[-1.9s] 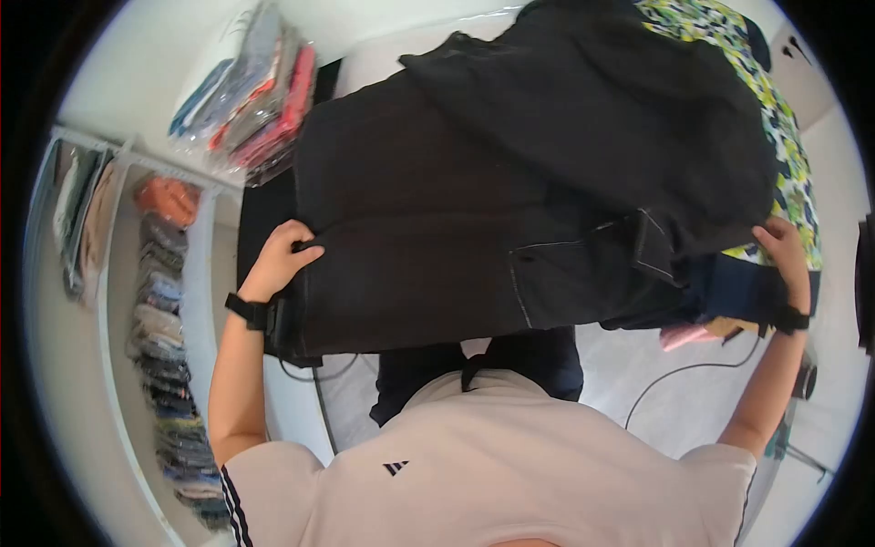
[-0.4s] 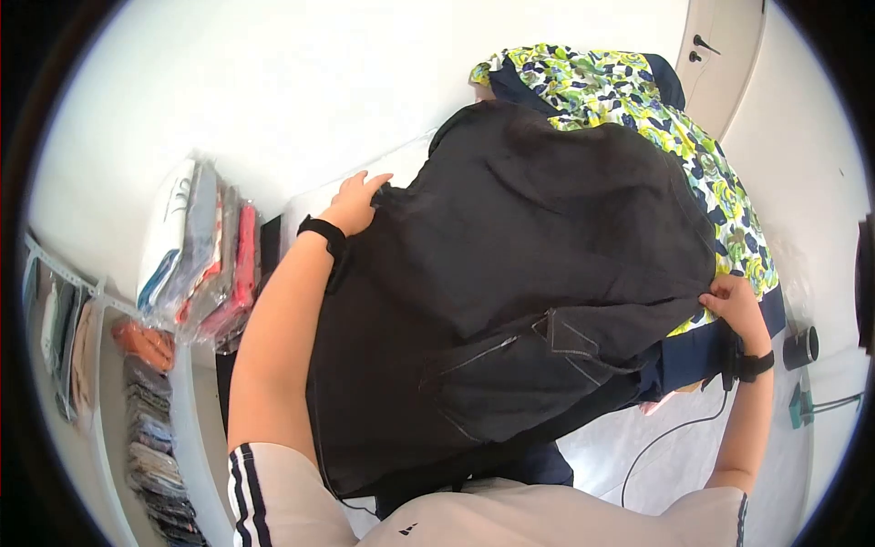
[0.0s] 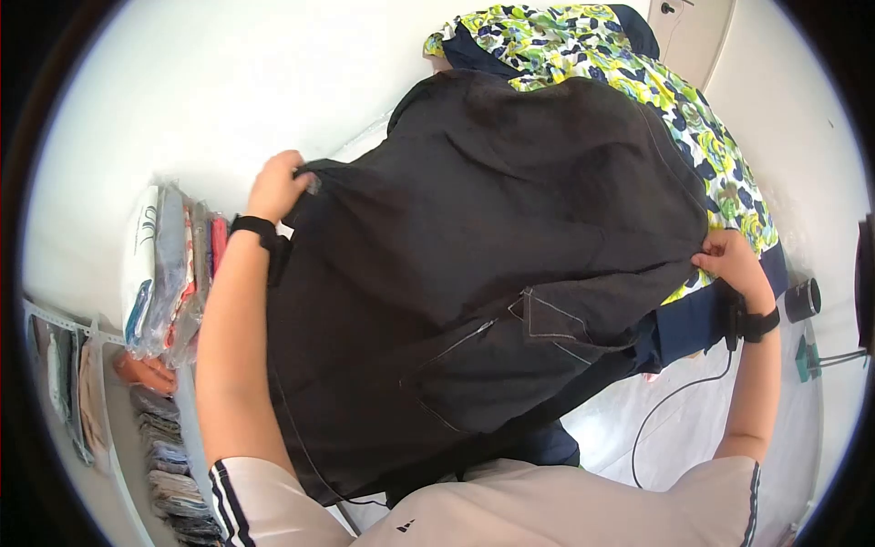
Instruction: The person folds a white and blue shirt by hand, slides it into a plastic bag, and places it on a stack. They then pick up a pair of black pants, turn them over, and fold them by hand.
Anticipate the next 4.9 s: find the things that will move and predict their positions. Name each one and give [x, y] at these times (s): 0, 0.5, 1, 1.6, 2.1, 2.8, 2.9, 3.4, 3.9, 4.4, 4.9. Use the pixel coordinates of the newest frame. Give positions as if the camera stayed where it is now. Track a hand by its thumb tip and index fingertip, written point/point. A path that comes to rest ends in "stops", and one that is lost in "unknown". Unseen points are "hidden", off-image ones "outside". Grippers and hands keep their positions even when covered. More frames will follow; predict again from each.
black button-up shirt with white stitching: [485, 260] [505, 283] [502, 258] [537, 256] [520, 291] [512, 328] [496, 298] [496, 331] [503, 335] [501, 333] [504, 328]
left hand: [309, 177]/[301, 167] [246, 154]/[246, 150] [263, 48]/[261, 39] [287, 80]/[285, 73] [172, 260]/[174, 236] [280, 475]/[277, 446] [265, 467]/[261, 438] [221, 423]/[221, 406] [248, 479]/[242, 444] [274, 492]/[271, 464] [262, 484]/[259, 456]
right hand: [699, 263]/[712, 260] [702, 263]/[716, 260] [702, 264]/[713, 259] [708, 260]/[711, 243] [699, 256]/[706, 248] [691, 300]/[700, 282] [641, 353]/[648, 324] [574, 391]/[552, 367] [595, 401]/[585, 392] [596, 341]/[611, 334] [598, 356]/[590, 339]

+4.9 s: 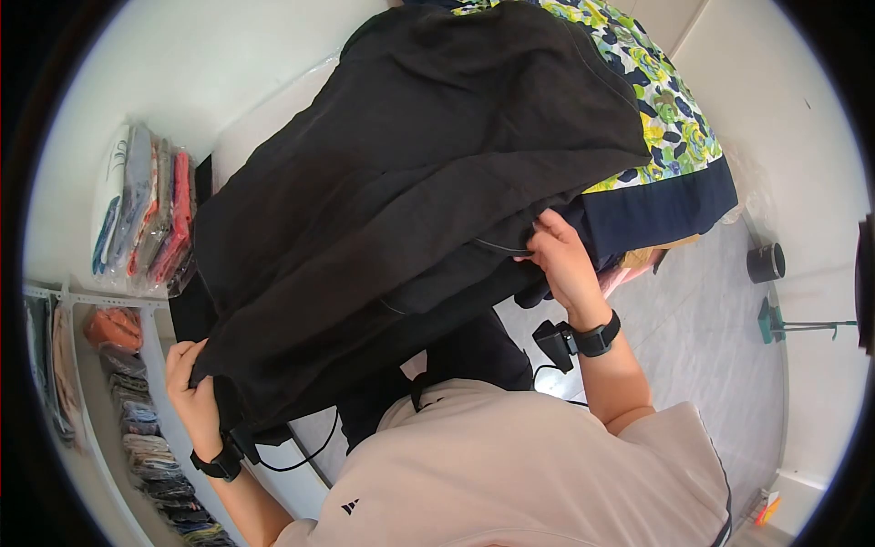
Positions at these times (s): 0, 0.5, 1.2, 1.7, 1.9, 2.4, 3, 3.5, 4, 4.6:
black button-up shirt with white stitching: [427, 189] [429, 187] [363, 205] [351, 215] [345, 219] [342, 219] [331, 228] [340, 224] [335, 226] [346, 215]
left hand: [203, 381]/[201, 346] [205, 374]/[201, 347] [188, 373]/[181, 340] [251, 398]/[245, 386] [230, 394]/[228, 386] [213, 350]/[206, 328] [214, 369]/[214, 353] [208, 343]/[197, 342] [266, 424]/[257, 369] [168, 381]/[158, 346]
right hand: [528, 233]/[519, 216] [522, 243]/[528, 240] [586, 181]/[558, 146] [593, 188]/[559, 162] [591, 188]/[558, 164] [589, 188]/[558, 164] [581, 186]/[556, 165] [581, 187]/[557, 167] [565, 212]/[511, 177] [647, 53]/[614, 31]

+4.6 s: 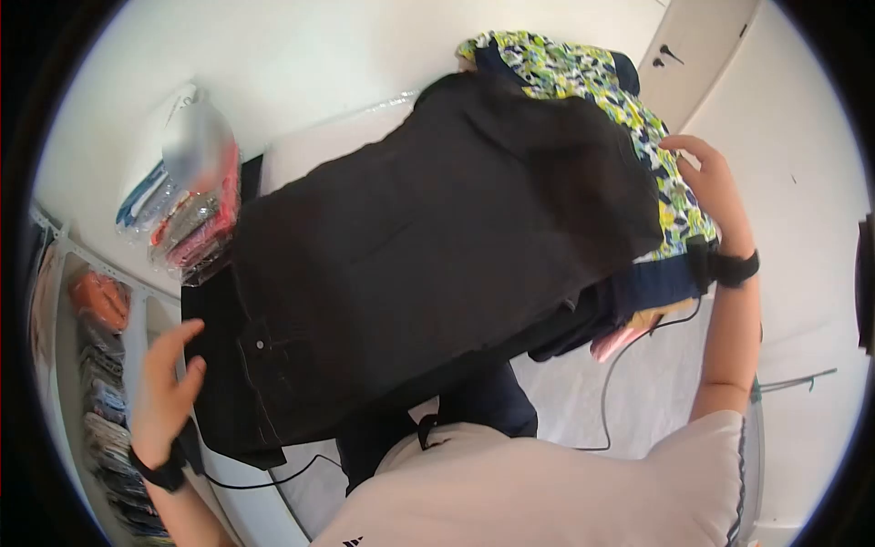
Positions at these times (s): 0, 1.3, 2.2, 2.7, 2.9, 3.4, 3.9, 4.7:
black button-up shirt with white stitching: [444, 246] [415, 239] [452, 274] [417, 287] [424, 287] [413, 279] [419, 281] [464, 261]
left hand: [197, 369]/[197, 326] [271, 187]/[274, 188] [256, 328]/[243, 305] [229, 285]/[228, 267] [249, 285]/[261, 263] [218, 263]/[225, 265] [251, 345]/[245, 320] [248, 363]/[238, 332]
right hand: [683, 163]/[664, 144] [482, 36]/[488, 39] [639, 201]/[626, 183] [658, 207]/[652, 204] [630, 281]/[618, 261] [577, 313]/[561, 286] [578, 313]/[561, 285] [623, 281]/[598, 253]

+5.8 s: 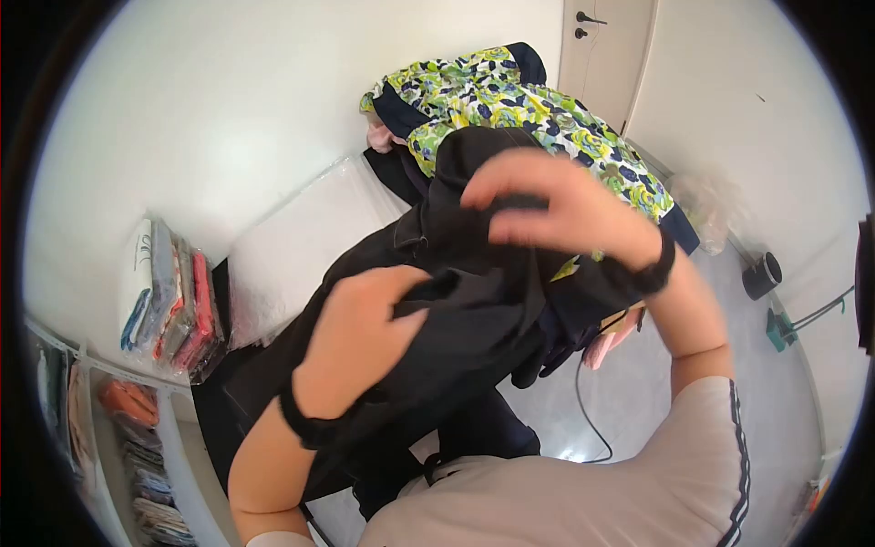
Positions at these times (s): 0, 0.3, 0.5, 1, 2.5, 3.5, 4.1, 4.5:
black button-up shirt with white stitching: [431, 308] [413, 313] [388, 314] [399, 323] [408, 333] [409, 332] [402, 327] [398, 327]
left hand: [422, 317]/[420, 273] [207, 302]/[202, 264] [113, 341]/[107, 314] [201, 464]/[196, 443] [279, 484]/[242, 441] [279, 498]/[275, 487] [228, 405]/[251, 405] [241, 393]/[244, 411]
right hand: [500, 227]/[480, 201] [504, 142]/[488, 121] [506, 148]/[491, 129] [528, 144]/[513, 133] [526, 137]/[506, 123] [534, 141]/[522, 142] [532, 141]/[524, 140] [523, 139]/[527, 141]

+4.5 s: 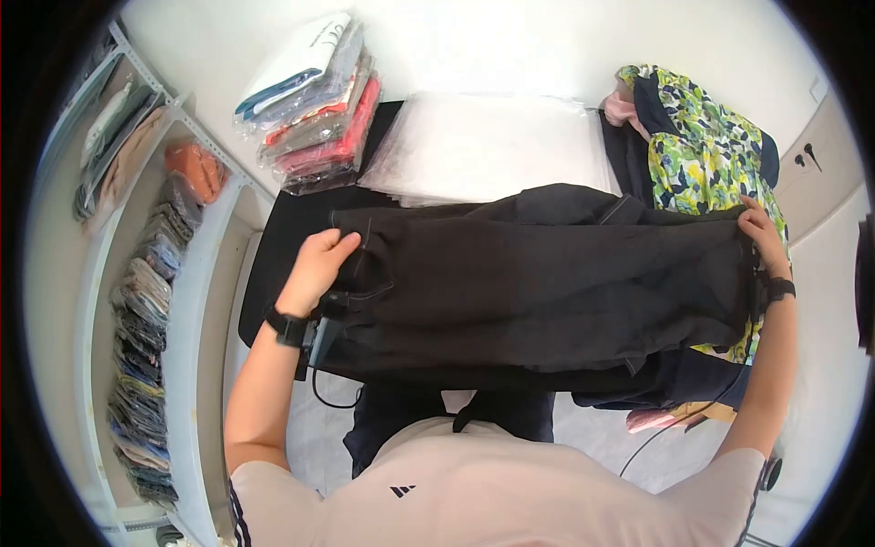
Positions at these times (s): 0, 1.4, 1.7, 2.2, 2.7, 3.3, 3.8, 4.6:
black button-up shirt with white stitching: [547, 284] [509, 278] [503, 289] [511, 286] [481, 299] [522, 284] [555, 297] [558, 291]
left hand: [353, 236]/[341, 256] [334, 266]/[331, 283] [348, 273]/[354, 275] [340, 261]/[354, 264] [304, 288]/[320, 286] [439, 246]/[447, 224] [427, 272]/[427, 230] [470, 289]/[481, 272]
right hand: [742, 222]/[742, 225] [476, 378]/[471, 350] [393, 335]/[407, 288] [389, 340]/[394, 292] [355, 362]/[359, 312] [521, 281]/[491, 271] [581, 300]/[551, 279] [556, 263]/[512, 256]

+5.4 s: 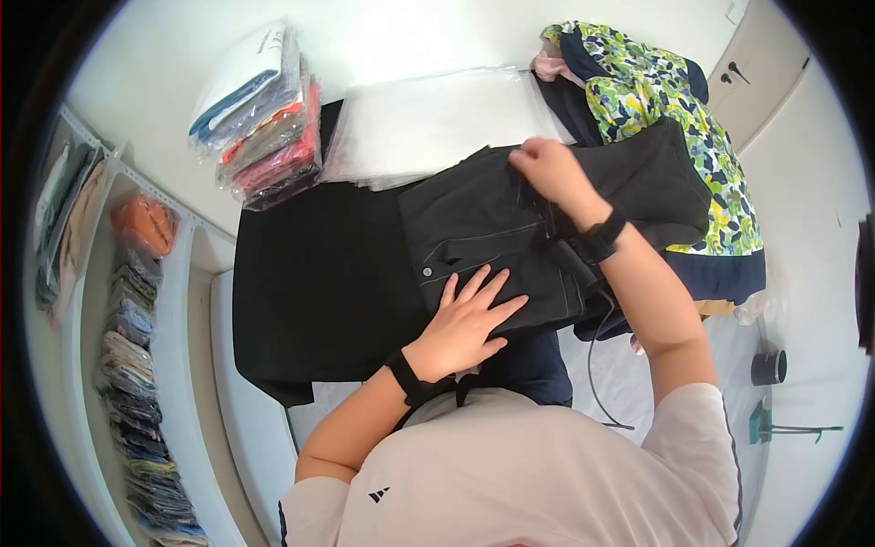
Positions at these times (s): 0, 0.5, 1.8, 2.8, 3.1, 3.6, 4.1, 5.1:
black button-up shirt with white stitching: [533, 232] [525, 237] [544, 216] [519, 259] [548, 249] [531, 250] [519, 237] [540, 262]
stack of clear plastic bags: [437, 123] [437, 123] [437, 123] [437, 123] [437, 123] [445, 130] [445, 127] [477, 125]
right hand: [512, 160]/[522, 166] [533, 221]/[556, 214] [513, 276]/[515, 237] [499, 287]/[466, 283] [539, 314]/[517, 280] [520, 159]/[532, 175] [537, 115]/[546, 116] [614, 246]/[623, 217]

